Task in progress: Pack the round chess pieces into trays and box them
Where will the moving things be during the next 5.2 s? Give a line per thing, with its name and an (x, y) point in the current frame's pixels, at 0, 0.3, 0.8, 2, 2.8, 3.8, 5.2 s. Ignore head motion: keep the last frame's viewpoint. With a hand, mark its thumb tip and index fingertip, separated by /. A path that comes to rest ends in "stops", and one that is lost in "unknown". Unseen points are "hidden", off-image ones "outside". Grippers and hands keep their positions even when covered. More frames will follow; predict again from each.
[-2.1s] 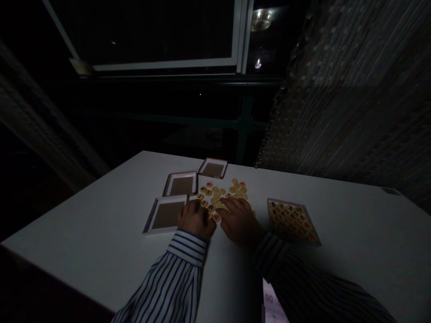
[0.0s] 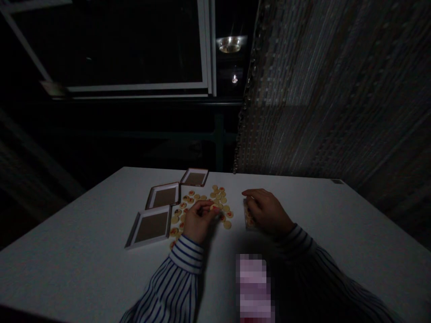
round wooden chess piece with red character: (214, 207) (228, 203) (246, 200) (252, 205) (264, 198) (272, 205) (271, 207)
left hand: (219, 209)/(214, 205) (233, 203)/(227, 201) (251, 200)/(247, 199) (249, 204)/(249, 202) (248, 210)/(250, 208) (249, 213)/(252, 211) (249, 214)/(251, 211)
right hand: (250, 199)/(242, 194) (260, 192)/(252, 188) (263, 194)/(256, 191) (254, 209)/(249, 202) (267, 203)/(263, 196) (274, 209)/(271, 206) (275, 208)/(272, 208)

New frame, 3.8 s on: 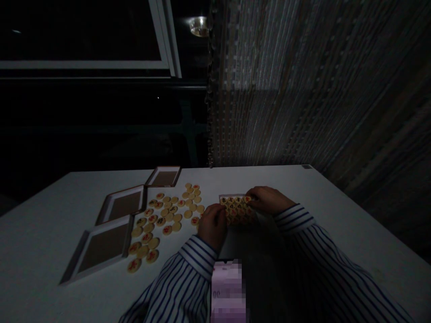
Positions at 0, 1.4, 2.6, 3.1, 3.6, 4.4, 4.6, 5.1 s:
left hand: (223, 211)/(226, 208) (223, 212)/(226, 208) (223, 212)/(226, 210) (223, 213)/(226, 209) (223, 213)/(226, 210) (224, 214)/(228, 210) (227, 215)/(230, 210) (211, 203)/(213, 198)
right hand: (250, 202)/(247, 199) (250, 201)/(248, 200) (252, 202)/(248, 202) (252, 203)/(247, 201) (252, 202)/(247, 200) (251, 199)/(249, 200) (251, 200)/(248, 199) (250, 189)/(246, 186)

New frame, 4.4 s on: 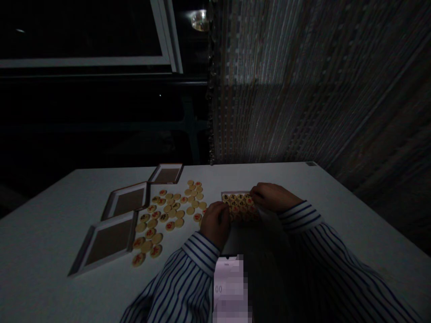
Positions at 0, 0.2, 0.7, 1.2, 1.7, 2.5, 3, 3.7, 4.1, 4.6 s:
left hand: (226, 210)/(230, 206) (230, 212)/(232, 207) (214, 200)/(215, 195) (197, 212)/(201, 207) (198, 218)/(201, 212) (197, 220)/(201, 215) (197, 219)/(201, 215) (198, 215)/(201, 209) (201, 214)/(204, 207) (204, 214)/(206, 209)
right hand: (253, 196)/(252, 197) (253, 197)/(251, 197) (253, 186)/(248, 183) (248, 185)/(243, 181) (240, 197)/(237, 194) stops

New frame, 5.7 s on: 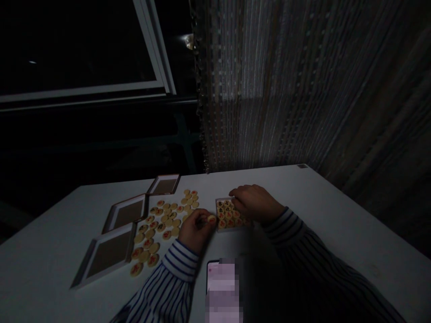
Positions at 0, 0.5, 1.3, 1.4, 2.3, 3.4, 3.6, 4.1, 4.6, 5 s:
round wooden chess piece with red character: (211, 219) (221, 206) (222, 210) (222, 210) (219, 207) (232, 192) (234, 198) (234, 203) stops
left hand: (216, 221)/(212, 218) (224, 209)/(222, 206) (226, 213)/(222, 208) (226, 213)/(221, 208) (217, 208)/(217, 204) (219, 216)/(219, 210) stops
right hand: (234, 200)/(231, 197) (237, 198)/(233, 194) (225, 210)/(222, 208) (225, 209)/(222, 207) (219, 211)/(216, 205) (234, 195)/(233, 191) (235, 200)/(235, 197) (236, 205)/(235, 202) stops

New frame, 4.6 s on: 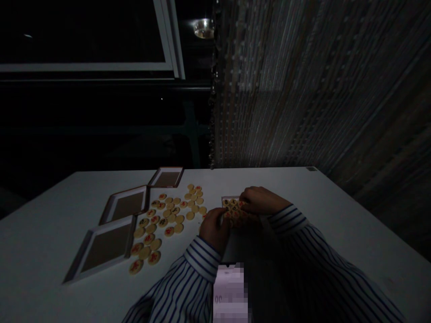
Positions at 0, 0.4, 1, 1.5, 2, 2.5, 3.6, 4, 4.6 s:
left hand: (226, 217)/(227, 211) (226, 218)/(227, 211) (226, 218)/(227, 212) (226, 218)/(227, 212) (218, 212)/(220, 205) (203, 203)/(202, 198) (198, 202)/(198, 197) (205, 213)/(203, 206) (207, 218)/(204, 213)
right hand: (244, 207)/(242, 203) (246, 207)/(244, 205) (246, 206)/(245, 206) (247, 206)/(245, 206) (245, 193)/(242, 193) (250, 203)/(242, 201) (248, 206)/(242, 205) (245, 199)/(243, 199) (243, 199)/(243, 200)

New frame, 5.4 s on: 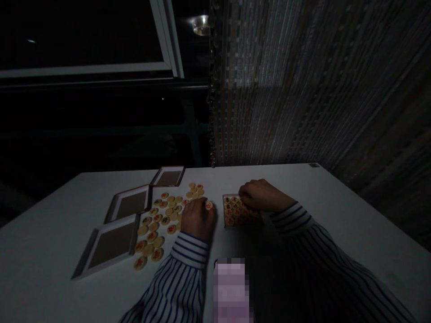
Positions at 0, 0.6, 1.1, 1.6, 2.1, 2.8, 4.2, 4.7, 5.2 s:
round wooden chess piece with red character: (209, 205) (219, 206) (224, 209) (226, 206) (225, 204) (225, 204) (223, 203) (233, 195) (237, 201)
left hand: (210, 207)/(207, 200) (221, 209)/(216, 202) (226, 211)/(222, 205) (227, 210)/(220, 203) (228, 208)/(221, 204) (228, 207)/(226, 203) (221, 205)/(221, 201) (222, 208)/(222, 205) (222, 212)/(224, 207)
right hand: (244, 197)/(243, 197) (238, 196)/(237, 197) (229, 205)/(225, 204) (229, 204)/(224, 203) (229, 202)/(224, 202) (230, 203)/(225, 202) (225, 208)/(221, 202) (234, 200)/(232, 193) (237, 203)/(236, 199)

